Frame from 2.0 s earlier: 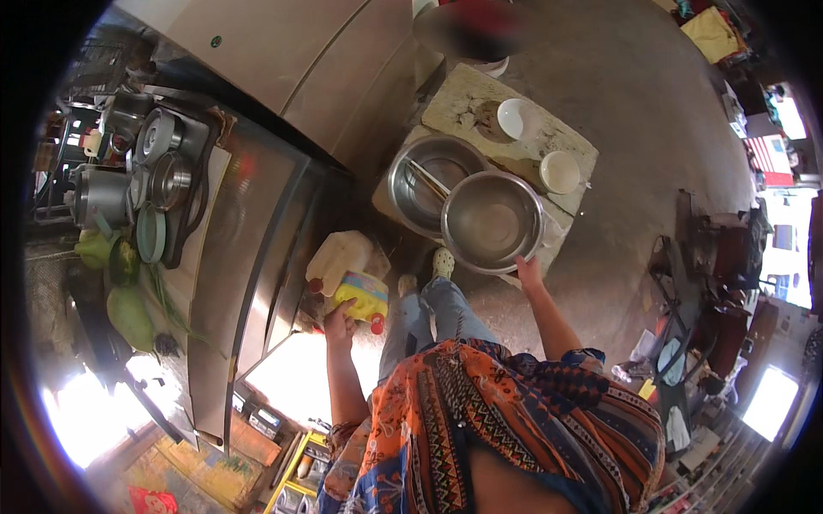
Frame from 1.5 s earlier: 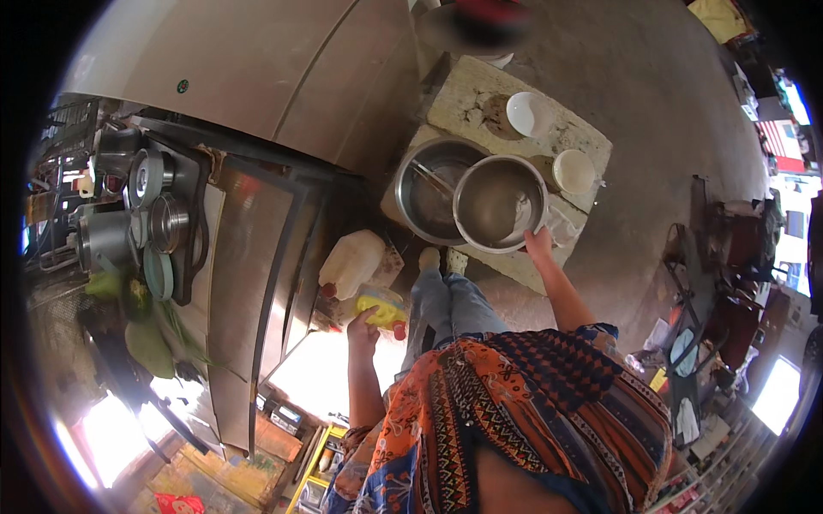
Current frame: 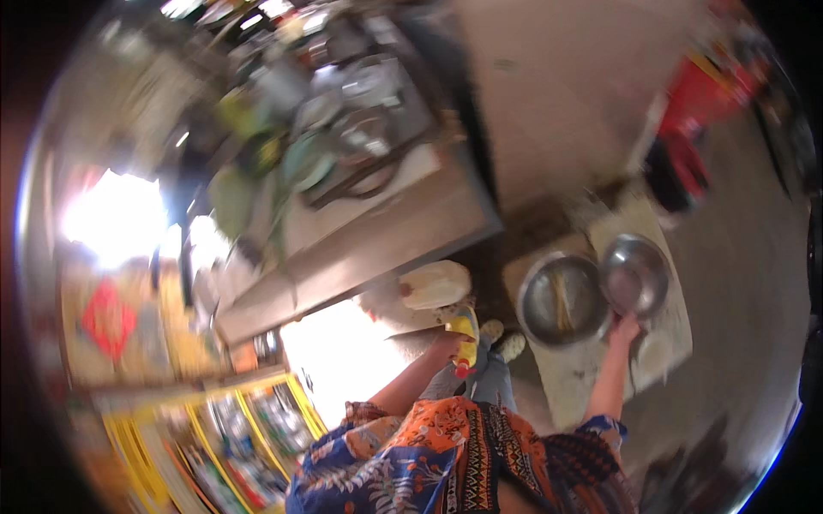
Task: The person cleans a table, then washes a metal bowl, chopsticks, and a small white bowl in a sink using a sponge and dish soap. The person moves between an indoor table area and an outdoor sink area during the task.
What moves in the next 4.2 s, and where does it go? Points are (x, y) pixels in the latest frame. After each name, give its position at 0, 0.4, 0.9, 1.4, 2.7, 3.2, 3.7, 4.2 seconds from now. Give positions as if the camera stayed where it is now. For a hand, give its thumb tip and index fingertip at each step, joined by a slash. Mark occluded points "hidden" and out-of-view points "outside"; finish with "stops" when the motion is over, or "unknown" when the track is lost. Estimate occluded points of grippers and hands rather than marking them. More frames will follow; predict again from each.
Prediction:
small steel bowl: (634, 276) (685, 189) (637, 226) stops
yellow dish soap bottle: (463, 338) (507, 301) (515, 322) (569, 369) (529, 434) (524, 424) (523, 428) (523, 431)
gray scouring sponge: hidden hidden hidden hidden (503, 410) (528, 411) (530, 422) (528, 423)
left hand: (476, 336)/(476, 338) (516, 300)/(514, 304) (509, 344)/(501, 353) (467, 291)/(469, 271) (502, 408)/(498, 408) (526, 412)/(527, 411) (528, 421)/(530, 421) (525, 422)/(526, 422)
right hand: (638, 307)/(635, 302) (679, 222)/(674, 219) (546, 323)/(546, 306) (571, 391)/(585, 383) (522, 432)/(516, 438) (521, 428)/(513, 426) (527, 437)/(516, 433) (528, 441)/(518, 434)

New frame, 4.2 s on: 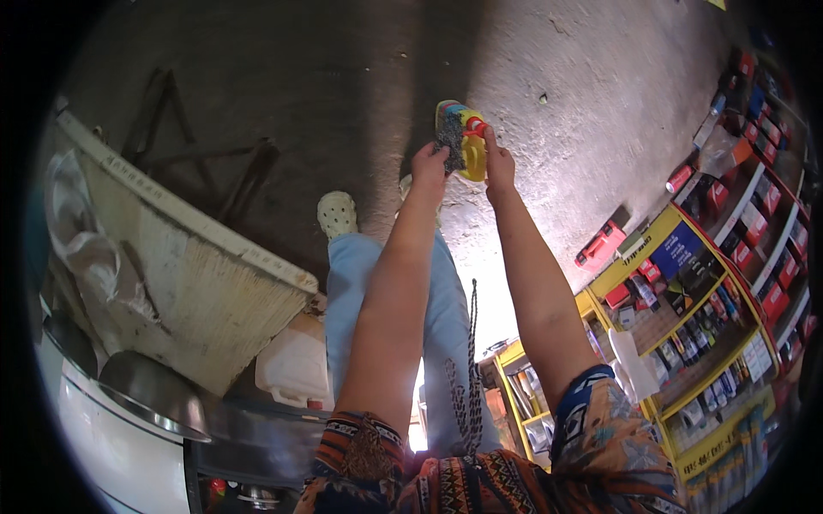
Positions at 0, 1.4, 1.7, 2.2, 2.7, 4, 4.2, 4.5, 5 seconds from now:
yellow dish soap bottle: (469, 141) hidden (296, 331) stops
gray scouring sponge: (449, 136) (130, 396) (133, 367) (147, 328) hidden hidden hidden hidden (164, 330)
bunch of chopsticks: hidden (144, 479) (137, 500) (133, 475) (135, 475) (128, 468) (139, 467) (144, 470) (138, 460)
left hand: (446, 146)/(448, 139) (163, 318)/(177, 309) (172, 353)/(175, 350) (194, 393)/(201, 388) (201, 402)/(204, 392) (192, 414)/(192, 398) (205, 418)/(206, 402) (207, 420)/(202, 402) (203, 401)/(210, 403)
right hand: (491, 128)/(481, 147) (123, 404)/(118, 378) (131, 372)/(134, 363) (163, 339)/(145, 330) (174, 388)/(161, 376) (170, 409)/(159, 395) (169, 394)/(156, 380) (176, 386)/(160, 376) (165, 341)/(168, 329)

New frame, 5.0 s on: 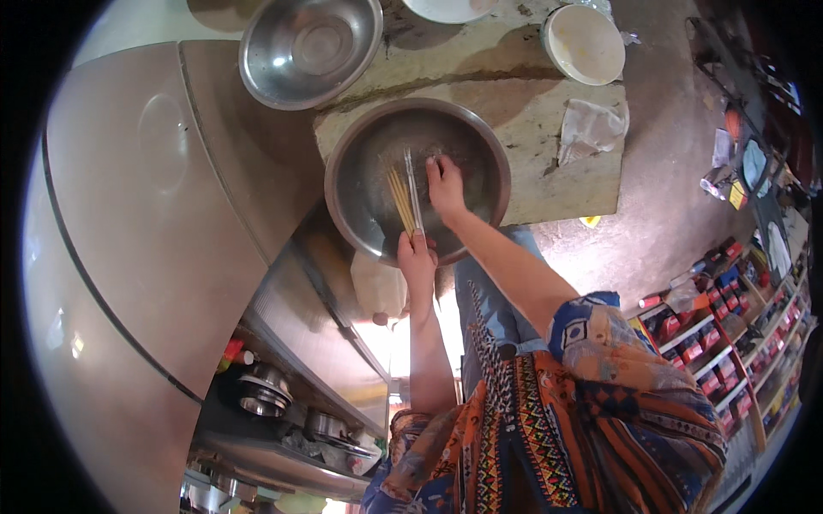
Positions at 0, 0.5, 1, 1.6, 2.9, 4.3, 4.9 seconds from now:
gray scouring sponge: (436, 158) (434, 148) (432, 138) hidden (407, 209) (456, 165) (418, 185)
bunch of chopsticks: (408, 206) (417, 206) (420, 227) (414, 207) (418, 216) (417, 170) (426, 186)
left hand: (418, 230)/(424, 237) (433, 243)/(440, 245) (421, 252)/(429, 256) (413, 224)/(414, 210) (412, 239)/(420, 232) (422, 200)/(421, 207) (425, 205)/(443, 218)
right hand: (429, 164)/(428, 161) (420, 169)/(422, 187) (425, 147)/(430, 140) (410, 190)/(399, 176) (415, 219)/(409, 207) (468, 159)/(463, 153) (427, 177)/(432, 188)

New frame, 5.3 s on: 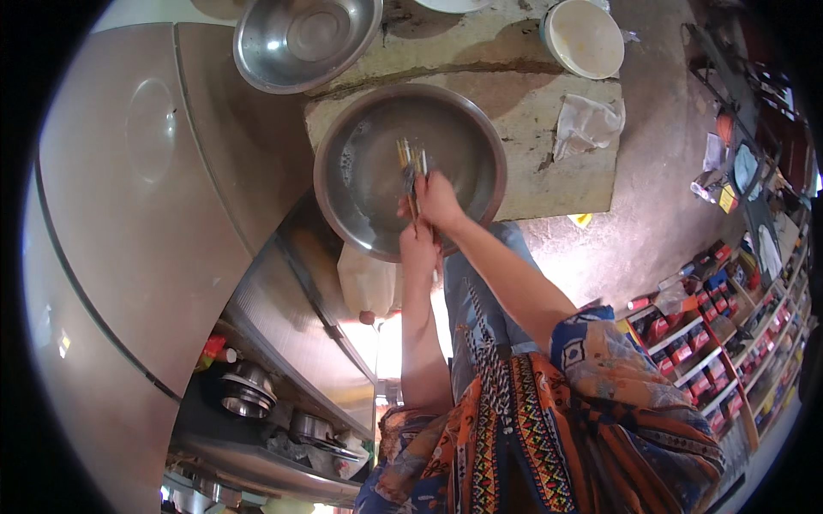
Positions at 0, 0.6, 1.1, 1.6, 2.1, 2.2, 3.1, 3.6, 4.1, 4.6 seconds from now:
gray scouring sponge: (411, 177) (422, 142) (432, 162) (405, 157) (414, 191) (420, 161) (425, 145) (434, 143) (419, 164) (427, 143)
bunch of chopsticks: (415, 190) (427, 204) (412, 190) (405, 191) (408, 189) (415, 197) (420, 207) (409, 196) (406, 180) (427, 206)
left hand: (420, 214)/(436, 233) (430, 240)/(444, 256) (417, 204)/(426, 211) (417, 219)/(430, 229) (416, 221)/(425, 230) (426, 228)/(434, 242) (428, 246)/(434, 256) (416, 211)/(422, 217) (415, 206)/(423, 214) (429, 233)/(444, 242)
right hand: (419, 172)/(410, 186) (433, 131)/(438, 140) (441, 151)/(436, 160) (404, 156)/(409, 170) (412, 193)/(413, 198) (416, 169)/(419, 174) (430, 137)/(432, 142) (438, 153)/(447, 140) (410, 166)/(414, 185) (420, 143)/(417, 173)

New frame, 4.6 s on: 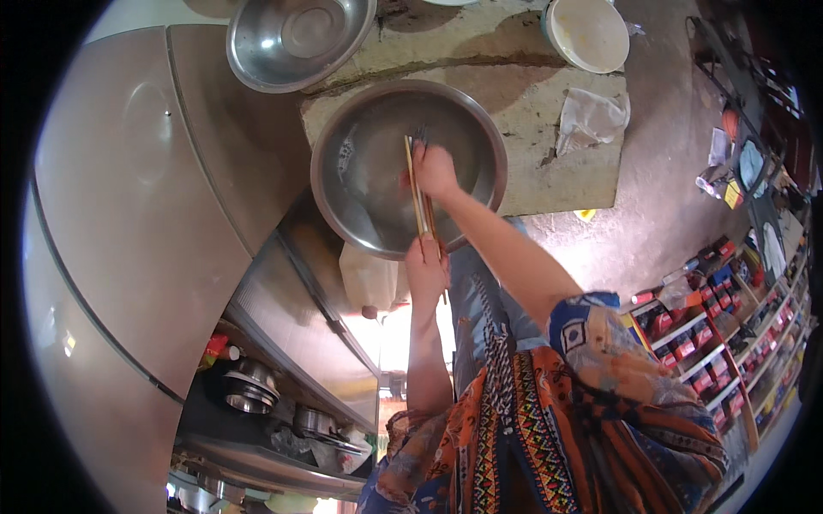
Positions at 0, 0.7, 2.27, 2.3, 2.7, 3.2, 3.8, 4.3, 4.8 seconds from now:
gray scouring sponge: (420, 141) (429, 164) (464, 174) (464, 174) (455, 157) (419, 158) (409, 188) (421, 160) (405, 202)
bunch of chopsticks: (422, 206) (402, 196) (397, 178) (396, 180) (398, 169) (414, 198) (405, 197) (392, 206) (386, 198)
left hand: (425, 234)/(440, 242) (409, 219)/(421, 223) (380, 174)/(383, 164) (377, 173)/(379, 167) (385, 193)/(379, 194) (417, 208)/(424, 224) (409, 222)/(417, 243) (404, 229)/(407, 232) (403, 224)/(406, 223)
right hand: (413, 142)/(411, 172) (431, 159)/(434, 157) (457, 168)/(453, 178) (456, 170)/(452, 180) (448, 148)/(447, 158) (413, 149)/(416, 167) (392, 181)/(392, 197) (417, 155)/(434, 123) (408, 208)/(396, 184)

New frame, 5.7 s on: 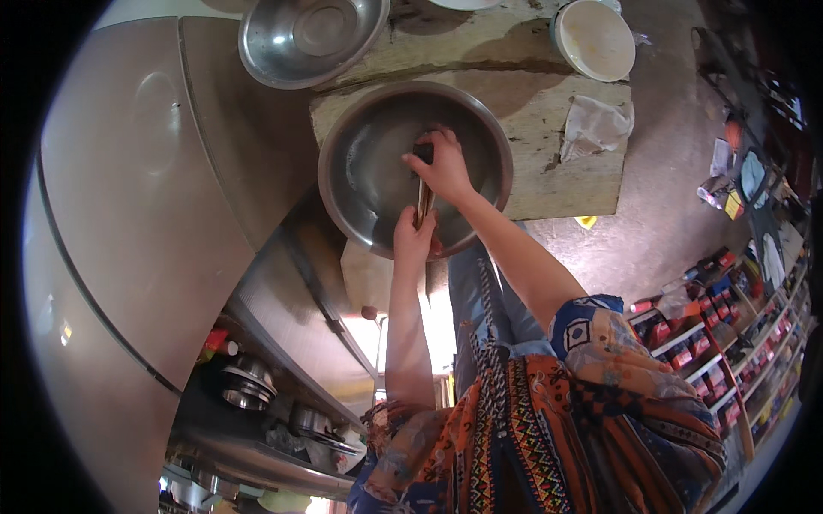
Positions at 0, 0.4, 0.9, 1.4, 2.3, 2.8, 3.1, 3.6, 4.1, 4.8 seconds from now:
gray scouring sponge: (423, 152) (424, 143) (419, 148) (413, 152) (417, 153) (430, 166) (453, 139) (452, 152) stops
bunch of chopsticks: (423, 203) (409, 220) (423, 189) (400, 207) (406, 212) (411, 197) (402, 183) (412, 168) (417, 187) (408, 204)
left hand: (429, 210)/(431, 216) (409, 228)/(420, 228) (415, 216)/(422, 215) (408, 229)/(413, 237) (409, 234)/(415, 241) (416, 236)/(426, 243) (406, 219)/(416, 224) (424, 196)/(434, 204) (421, 210)/(432, 230) (395, 219)/(425, 220)
right hand: (423, 154)/(424, 140) (426, 160)/(420, 137) (419, 205)/(403, 186) (429, 170)/(412, 149) (430, 160)/(420, 146) (419, 188)/(424, 161) (446, 140)/(448, 128) (417, 158)/(427, 150) (402, 114)/(395, 135) (393, 266)/(393, 263)

